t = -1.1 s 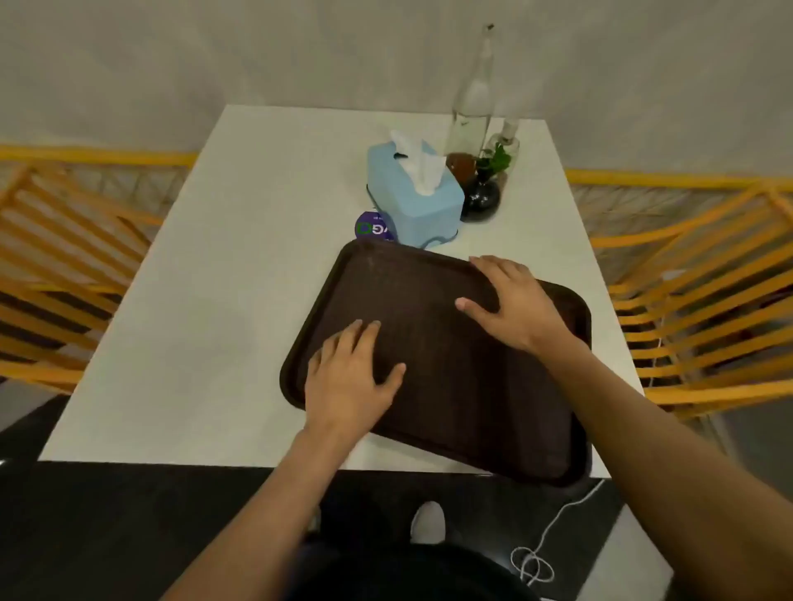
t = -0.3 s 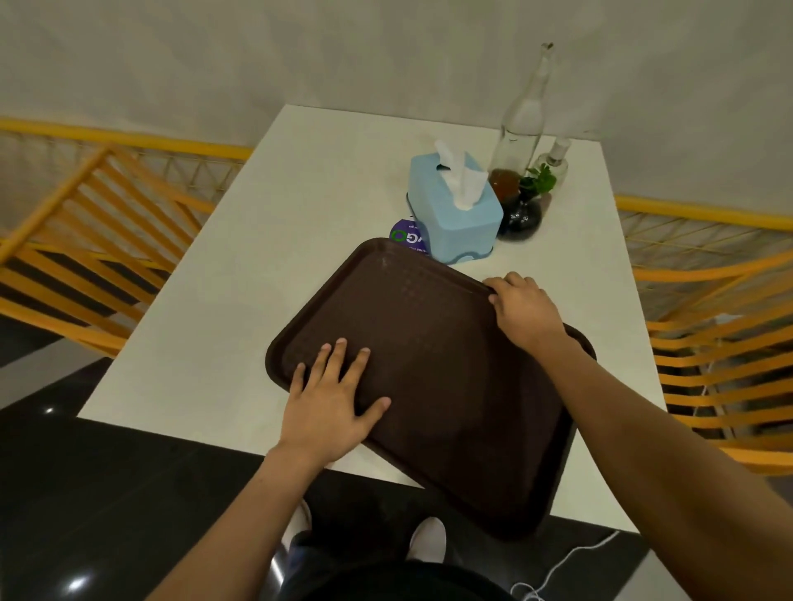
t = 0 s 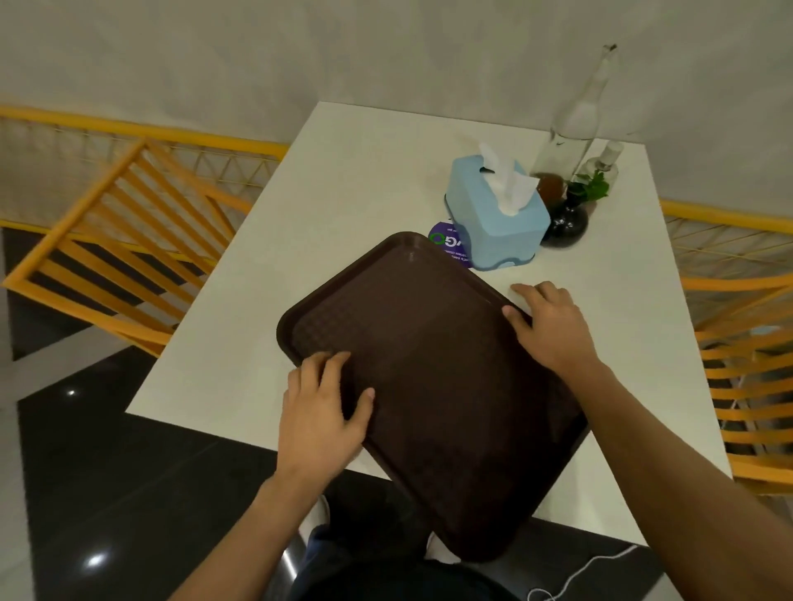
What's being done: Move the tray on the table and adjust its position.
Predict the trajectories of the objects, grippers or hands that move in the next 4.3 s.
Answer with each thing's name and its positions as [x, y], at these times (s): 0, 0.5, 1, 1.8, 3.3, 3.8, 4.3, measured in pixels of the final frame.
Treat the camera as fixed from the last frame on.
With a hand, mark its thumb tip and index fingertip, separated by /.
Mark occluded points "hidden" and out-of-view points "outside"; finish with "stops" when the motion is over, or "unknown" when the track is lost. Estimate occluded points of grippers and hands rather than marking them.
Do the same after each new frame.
dark brown plastic tray: [434, 384] [423, 381] [380, 353] [355, 317] [352, 271] [346, 275] [344, 269]
left hand: [372, 389]/[348, 351] [337, 401]/[307, 359] [273, 348]/[236, 310] [233, 302]/[230, 275] [234, 241]/[235, 219] [238, 245]/[238, 221] [367, 195]/[371, 170]
right hand: [510, 308]/[518, 290] [494, 311]/[495, 298] [442, 310]/[455, 288] [407, 299]/[429, 276] [393, 254]/[416, 236] [389, 251]/[414, 234] [478, 213]/[496, 204]

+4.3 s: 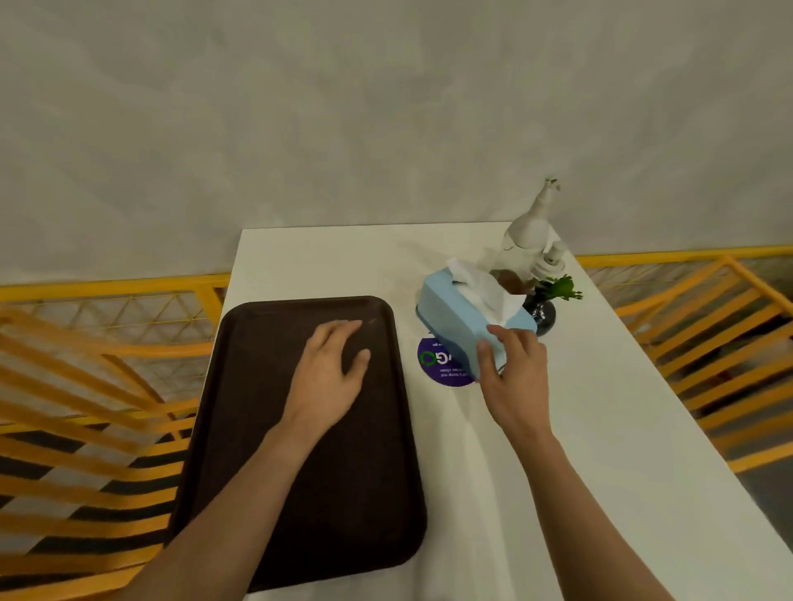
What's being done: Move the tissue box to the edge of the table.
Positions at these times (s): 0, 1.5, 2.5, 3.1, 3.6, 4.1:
light blue tissue box: [476, 317] [427, 275] [306, 242] [286, 231] stops
left hand: [365, 351]/[358, 321] [410, 287]/[393, 250] [292, 259]/[266, 241] [262, 244]/[245, 225] [257, 249]/[236, 222] [256, 250]/[238, 229]
right hand: [484, 342]/[492, 327] [433, 307]/[469, 274] [325, 251]/[342, 221] [309, 238]/[321, 209] [303, 234]/[318, 207] [303, 234]/[318, 208]

